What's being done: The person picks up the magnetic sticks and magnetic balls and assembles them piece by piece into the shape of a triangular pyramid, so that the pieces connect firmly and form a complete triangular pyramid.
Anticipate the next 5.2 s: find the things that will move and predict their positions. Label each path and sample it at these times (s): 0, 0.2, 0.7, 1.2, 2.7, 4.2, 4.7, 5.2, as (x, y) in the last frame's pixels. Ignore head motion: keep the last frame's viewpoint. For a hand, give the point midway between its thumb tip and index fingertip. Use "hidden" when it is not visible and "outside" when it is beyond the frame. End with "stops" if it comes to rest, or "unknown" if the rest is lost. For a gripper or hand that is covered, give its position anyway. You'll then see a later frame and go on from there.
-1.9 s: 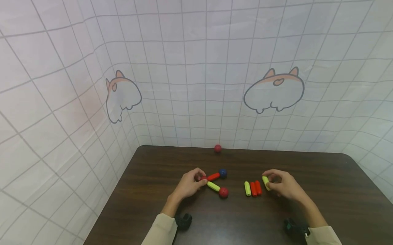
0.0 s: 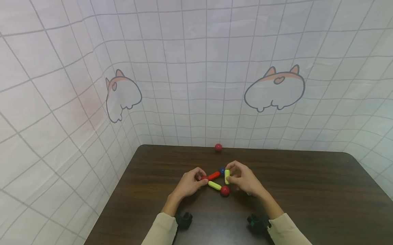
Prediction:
right hand: (225, 172) (223, 172) (223, 173) (222, 174) (224, 173) (255, 176) stops

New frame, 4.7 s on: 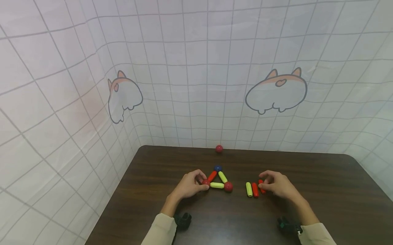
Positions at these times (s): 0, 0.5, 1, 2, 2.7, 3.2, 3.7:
red magnetic stick: (262, 186) (263, 186) (264, 184) (262, 180) (250, 179) (235, 177) (226, 170)
right hand: (256, 179) (258, 179) (259, 179) (258, 176) (247, 174) (232, 174) (224, 166)

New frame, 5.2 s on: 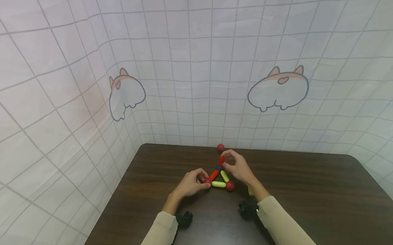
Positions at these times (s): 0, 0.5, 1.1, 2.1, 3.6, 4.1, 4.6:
red magnetic stick: hidden (257, 189) (257, 188) (260, 180) (233, 175) (230, 178) (230, 179)
right hand: (221, 158) (242, 163) (252, 179) (255, 176) (230, 173) (227, 176) (227, 177)

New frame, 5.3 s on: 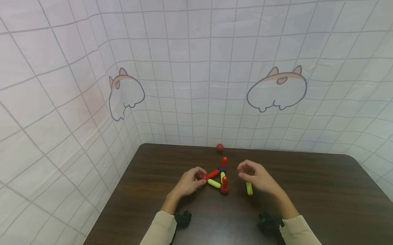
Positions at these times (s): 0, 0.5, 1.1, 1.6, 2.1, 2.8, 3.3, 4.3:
yellow magnetic stick: (223, 176) (223, 182) (222, 184) (225, 183) (218, 185) (218, 188) (220, 190) (220, 190)
red magnetic stick: (224, 163) (227, 168) (229, 169) (235, 172) (231, 178) (231, 186) (233, 188) (233, 188)
red magnetic stick: (225, 182) (219, 186) (217, 186) (216, 184) (207, 180) stops
yellow magnetic stick: (249, 189) (248, 188) (248, 184) (241, 172) (236, 179) (239, 171) (235, 170) (225, 167)
left hand: (205, 175) (205, 174) (206, 173) (209, 177) (212, 179) (211, 180) (212, 182) (212, 183)
right hand: (236, 171) (242, 180) (242, 179) (237, 169) (231, 175) (236, 168) (231, 167) (221, 165)

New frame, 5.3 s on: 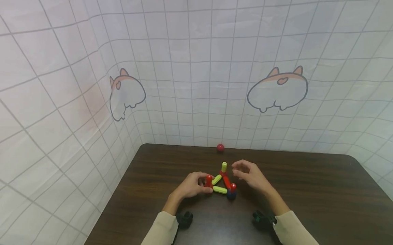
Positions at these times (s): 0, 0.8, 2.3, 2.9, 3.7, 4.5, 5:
yellow magnetic stick: (220, 190) (219, 188) (219, 187) (219, 188) (212, 189) (211, 180) (213, 176)
red magnetic stick: (233, 187) (231, 186) (226, 180) (226, 181) (219, 189) (214, 182) (214, 179)
red magnetic stick: (209, 180) (209, 179) (214, 178) (214, 178) (213, 177) (215, 171) (218, 169)
yellow magnetic stick: (224, 167) (223, 165) (222, 165) (222, 165) (231, 177) stops
right hand: (231, 168) (230, 183) (226, 181) (226, 183) (229, 176) (229, 179) (227, 179)

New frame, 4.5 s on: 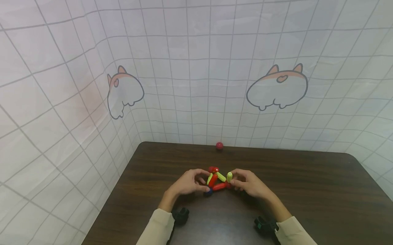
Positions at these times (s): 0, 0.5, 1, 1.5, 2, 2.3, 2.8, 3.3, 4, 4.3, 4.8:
yellow magnetic stick: (209, 179) (212, 174) (212, 173) (213, 172) (211, 172) stops
yellow magnetic stick: (230, 177) (228, 177) (225, 176) (224, 176) (224, 176) (224, 176) (220, 175) stops
right hand: (228, 177) (226, 177) (224, 178) (223, 178) (223, 178) (223, 178) (228, 176) (230, 164) (219, 147) (215, 146) (219, 152)

